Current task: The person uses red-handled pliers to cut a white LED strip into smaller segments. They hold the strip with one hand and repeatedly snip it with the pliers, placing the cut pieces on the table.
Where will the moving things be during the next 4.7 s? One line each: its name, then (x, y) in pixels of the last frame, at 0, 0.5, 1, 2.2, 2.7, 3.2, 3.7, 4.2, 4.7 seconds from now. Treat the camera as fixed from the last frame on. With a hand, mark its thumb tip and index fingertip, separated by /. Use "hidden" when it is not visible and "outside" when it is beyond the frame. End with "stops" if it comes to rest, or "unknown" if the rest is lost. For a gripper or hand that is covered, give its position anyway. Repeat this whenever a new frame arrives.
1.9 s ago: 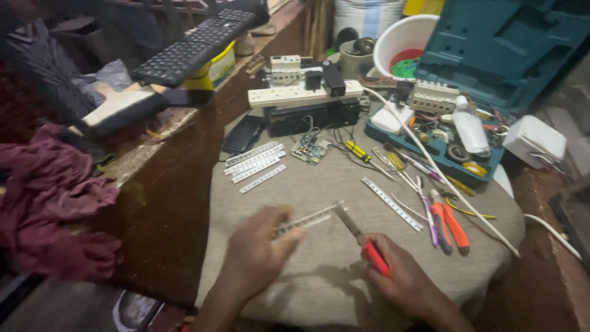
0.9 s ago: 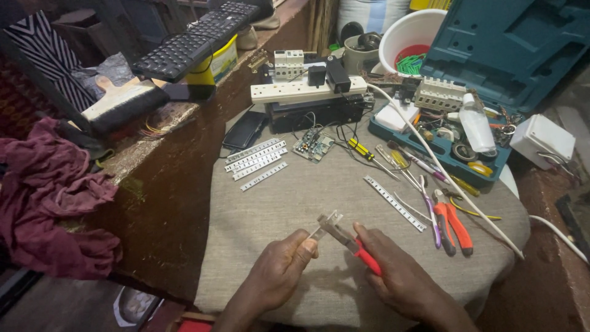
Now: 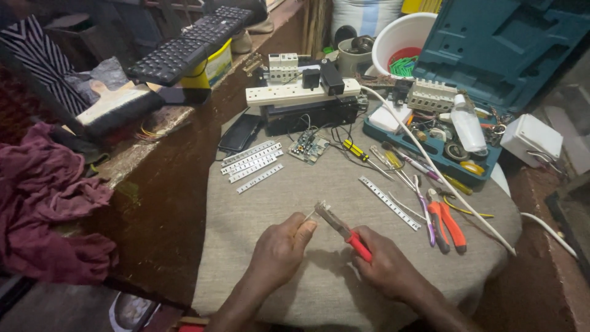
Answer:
red-handled pliers: (347, 234) (345, 238) (368, 235) (338, 247) (325, 258) (337, 288) (332, 263) (333, 248) (343, 247)
white LED strip: (300, 223) (301, 228) (324, 227) (315, 218) (306, 221) (257, 209) (286, 240) (287, 236) (299, 237)
left hand: (312, 224)/(305, 237) (311, 228)/(302, 239) (311, 250)/(309, 264) (302, 233)/(299, 255) (302, 231)/(301, 211) (258, 210)/(274, 210) (289, 237)/(296, 245) (290, 235)/(297, 252) (291, 244)/(299, 260)
right hand: (352, 254)/(351, 249) (342, 245)/(346, 241) (366, 255)/(356, 240) (337, 261)/(338, 257) (312, 287)/(305, 279) (344, 304)/(326, 311) (330, 297)/(322, 292) (347, 275)/(336, 255) (351, 269)/(339, 246)

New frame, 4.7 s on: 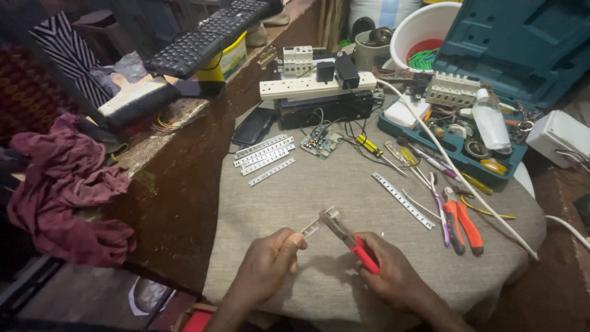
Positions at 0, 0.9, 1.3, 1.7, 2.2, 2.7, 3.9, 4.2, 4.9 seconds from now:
red-handled pliers: (352, 243) (357, 237) (366, 236) (369, 236) (385, 238) (463, 234) (375, 235) (345, 247) (337, 248)
white LED strip: (307, 231) (304, 231) (276, 177) (273, 166) (270, 170) stops
long white LED strip: (403, 201) (403, 201) (403, 201) (403, 201) (403, 201) (405, 198) (289, 229) (286, 235) (288, 240)
left hand: (299, 238)/(306, 254) (294, 238)/(294, 248) (274, 183)/(274, 173) (275, 170)/(270, 162) (329, 184)/(332, 176) (403, 177)/(381, 177) (300, 223)/(313, 229) (293, 228)/(302, 244) (295, 228)/(299, 247)
right hand: (360, 266)/(348, 242) (366, 252)/(357, 223) (371, 250)/(375, 224) (372, 251)/(380, 224) (386, 247)/(394, 222) (439, 228)/(440, 223) (366, 277)/(362, 263) (360, 300)/(333, 269) (356, 287)/(347, 272)

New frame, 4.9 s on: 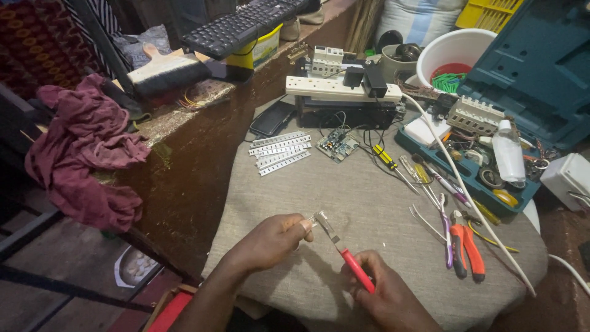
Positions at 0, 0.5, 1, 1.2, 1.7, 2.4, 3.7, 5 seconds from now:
red-handled pliers: (343, 251) (344, 250) (346, 247) (345, 246) (348, 246) (356, 250) (360, 254) (351, 266)
long white LED strip: (295, 235) (295, 234) (299, 232) (299, 231) (300, 239) (302, 242) (298, 229) (308, 256)
left hand: (309, 223)/(309, 243) (315, 228)/(309, 248) (319, 224)/(304, 243) (320, 223)/(298, 241) (313, 240)/(313, 251) (312, 242)/(319, 254) (305, 228)/(308, 225) (321, 256)/(321, 266)
right hand: (357, 292)/(350, 276) (352, 280)/(348, 271) (354, 270)/(351, 262) (352, 270)/(350, 262) (355, 276)/(345, 260) (358, 279)/(359, 279) (350, 277)/(353, 256) (368, 294)/(370, 248)

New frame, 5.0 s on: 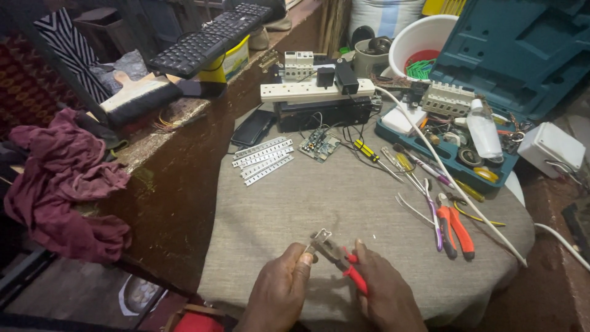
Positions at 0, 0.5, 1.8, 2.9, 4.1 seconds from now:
red-handled pliers: (343, 264) (341, 266) (342, 264) (335, 267) (331, 280)
long white LED strip: (301, 259) (297, 266) (289, 260) (282, 261) (271, 264)
left hand: (307, 258)/(310, 268) (317, 263)/(301, 271) (304, 263)/(286, 270) (297, 263)/(280, 272) (292, 268)/(271, 273)
right hand: (363, 289)/(359, 243) (349, 287)/(342, 260) (359, 294)/(345, 253) (348, 299)/(331, 257) outside/(319, 301)

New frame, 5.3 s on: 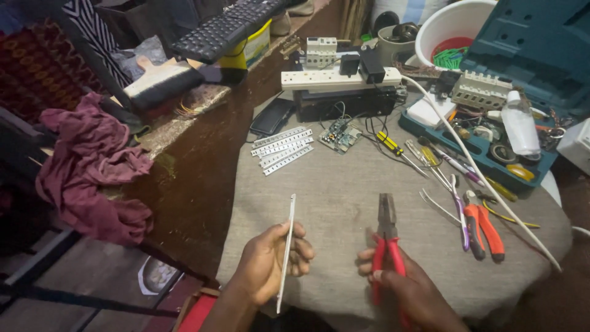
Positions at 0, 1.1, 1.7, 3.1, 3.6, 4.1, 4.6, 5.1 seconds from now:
red-handled pliers: (387, 242) (355, 274) (345, 265) (357, 242) (355, 245) (350, 248) (372, 247) (374, 242)
long white LED strip: (287, 253) (295, 260) (297, 252) (308, 226) (308, 226) (308, 230) (305, 227) (287, 137)
left hand: (287, 223)/(302, 235) (305, 236)/(326, 259) (308, 237)/(317, 254) (312, 226)/(297, 248) (315, 228)/(295, 252) (320, 226)/(298, 250) (313, 225)/(302, 242) (286, 140)/(284, 134)
right hand: (375, 275)/(370, 237) (364, 318)/(346, 295) (351, 309)/(334, 272) (360, 273)/(353, 256) (357, 278)/(350, 255) (356, 282)/(351, 259) (385, 284)/(365, 250) (367, 263)/(389, 230)

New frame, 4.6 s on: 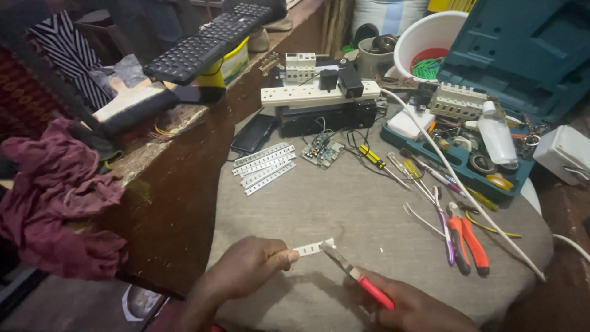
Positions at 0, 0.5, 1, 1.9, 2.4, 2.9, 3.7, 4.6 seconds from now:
red-handled pliers: (356, 275) (362, 263) (356, 268) (427, 275) (421, 266) (394, 258) (331, 281) (331, 279)
long white LED strip: (288, 255) (269, 159) (263, 162) stops
curved white LED strip: (423, 221) (423, 221) (423, 221) (343, 223) (342, 253) (311, 241) (292, 241) (299, 254)
left hand: (295, 254)/(284, 272) (267, 162)/(266, 156) (285, 171)/(283, 154) (348, 228)/(342, 240) (351, 254)/(349, 251) (309, 259)/(309, 247) (281, 258)/(284, 248) (302, 258)/(297, 274)
right hand: (371, 316)/(349, 277) (355, 286)/(377, 250) (352, 291)/(372, 254) (399, 277)/(427, 262) (400, 277)/(430, 257) (381, 286)/(376, 258) (339, 320)/(320, 311) (343, 320)/(333, 308)

